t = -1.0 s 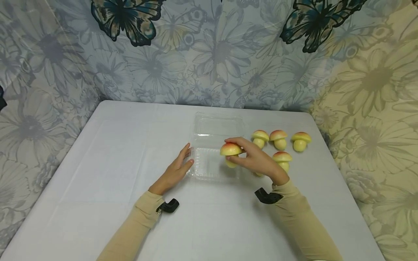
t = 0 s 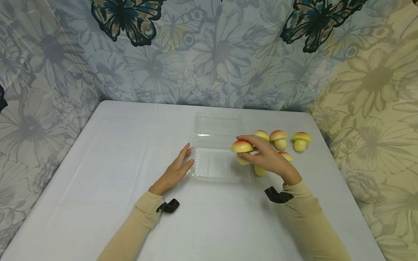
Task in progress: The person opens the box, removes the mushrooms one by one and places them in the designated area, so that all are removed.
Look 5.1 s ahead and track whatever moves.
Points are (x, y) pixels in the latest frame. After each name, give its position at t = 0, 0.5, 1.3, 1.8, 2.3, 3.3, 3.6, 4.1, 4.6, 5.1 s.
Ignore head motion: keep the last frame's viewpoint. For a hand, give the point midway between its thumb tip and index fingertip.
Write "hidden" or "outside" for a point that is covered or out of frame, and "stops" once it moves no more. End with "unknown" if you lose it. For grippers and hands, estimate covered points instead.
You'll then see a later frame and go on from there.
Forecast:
yellow toy mushroom with red-topped cap: (243, 151) (249, 149) (265, 146) (276, 146) (285, 146) (298, 147) (301, 147) (305, 150) (306, 154) (305, 157)
right hand: (244, 147) (250, 145) (269, 143) (278, 142) (288, 142) (300, 143) (303, 143) (309, 147) (310, 149) (309, 152)

